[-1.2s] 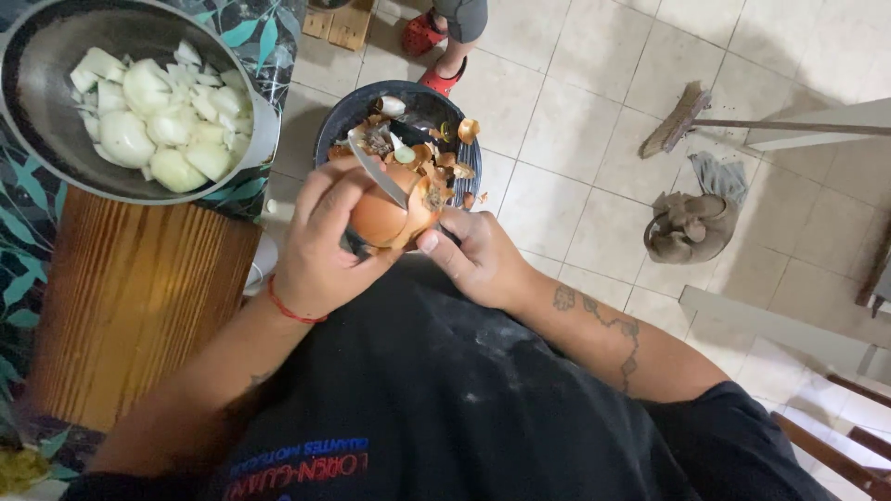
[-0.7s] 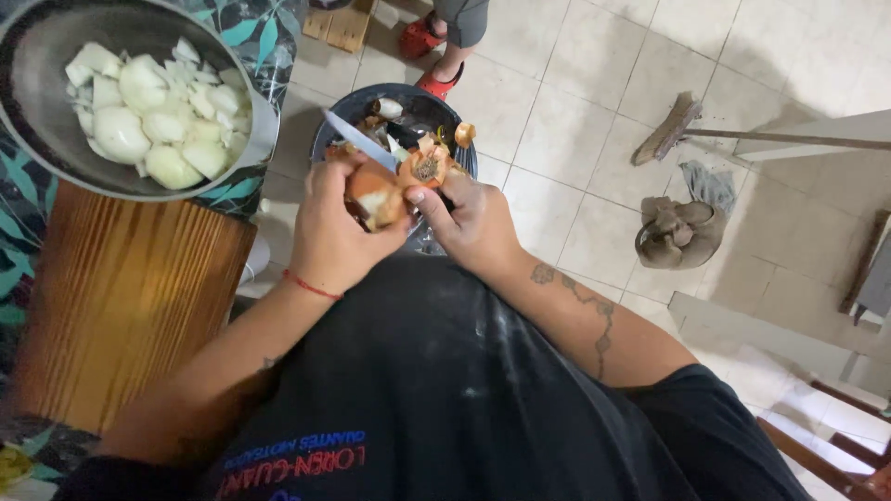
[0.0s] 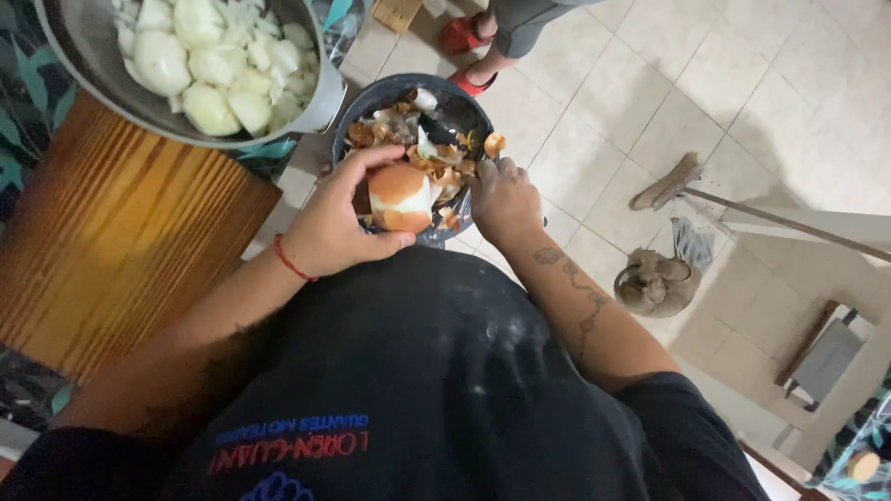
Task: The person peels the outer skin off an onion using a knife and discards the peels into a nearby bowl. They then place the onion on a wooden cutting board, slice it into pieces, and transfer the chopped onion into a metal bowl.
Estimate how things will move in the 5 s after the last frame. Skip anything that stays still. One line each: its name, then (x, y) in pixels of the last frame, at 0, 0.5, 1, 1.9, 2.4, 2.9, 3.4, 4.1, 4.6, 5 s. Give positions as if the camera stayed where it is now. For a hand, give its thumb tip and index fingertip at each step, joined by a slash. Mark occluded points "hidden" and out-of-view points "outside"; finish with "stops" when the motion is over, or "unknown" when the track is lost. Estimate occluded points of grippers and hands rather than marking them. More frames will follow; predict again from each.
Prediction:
onion: (400, 198) (406, 191) (427, 202) (447, 209) (442, 212) (475, 186) (469, 193) (489, 203) (485, 206) (476, 199)
black-handled knife: (490, 164) (425, 192) (441, 200) (453, 227) (471, 246) (533, 164) (522, 177) (533, 171) (525, 169) (505, 173)
large piece of onion peel: hidden hidden hidden hidden hidden (438, 208) (433, 222) (439, 221) (450, 231) (445, 236)
left hand: (411, 241)/(402, 151) (412, 235)/(398, 146) (427, 250)/(427, 154) (451, 254)/(442, 163) (439, 267)/(445, 167) (435, 212)/(434, 199) (438, 213)/(432, 232) (421, 232)/(406, 232) (450, 230)/(433, 242) (451, 254)/(409, 255)
right hand: (469, 182)/(484, 177) (424, 221)/(440, 197) (444, 231)/(459, 210) (468, 246)/(477, 239) (469, 272)/(483, 232) (468, 204)/(503, 152) (475, 210)/(486, 167) (516, 198)/(478, 171) (507, 209)/(474, 182) (463, 234)/(465, 167)

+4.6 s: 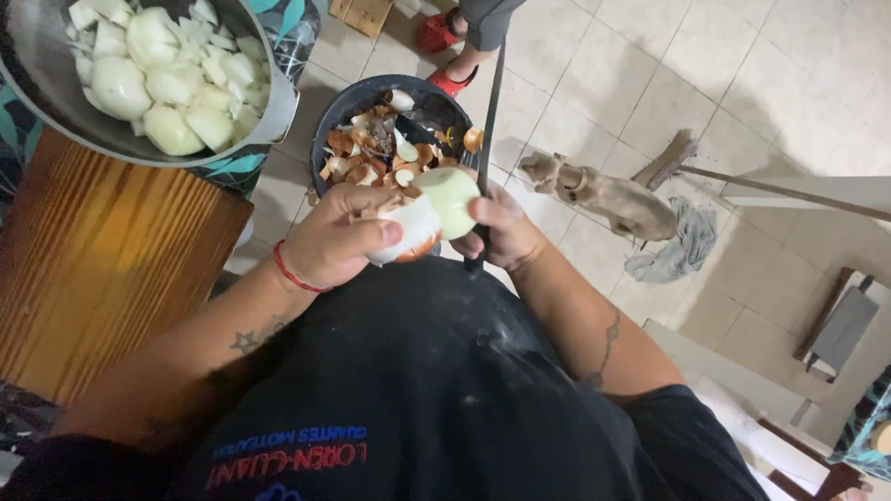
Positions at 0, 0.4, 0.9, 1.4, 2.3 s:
onion: (448, 202) (437, 196) (466, 185) (485, 169) (523, 195)
black-handled knife: (484, 160) (463, 166) (500, 171) (509, 190) (536, 219)
large piece of onion peel: (404, 230) (400, 235) (378, 231) (425, 246) (346, 148)
left hand: (403, 228)/(388, 243) (407, 253)/(364, 258) (347, 244)/(355, 231) (412, 283)/(364, 271) (378, 170)/(361, 162)
right hand: (468, 203)/(437, 179) (425, 232)/(425, 164) (489, 187)/(464, 159) (504, 160)/(487, 173) (552, 184)/(510, 191)

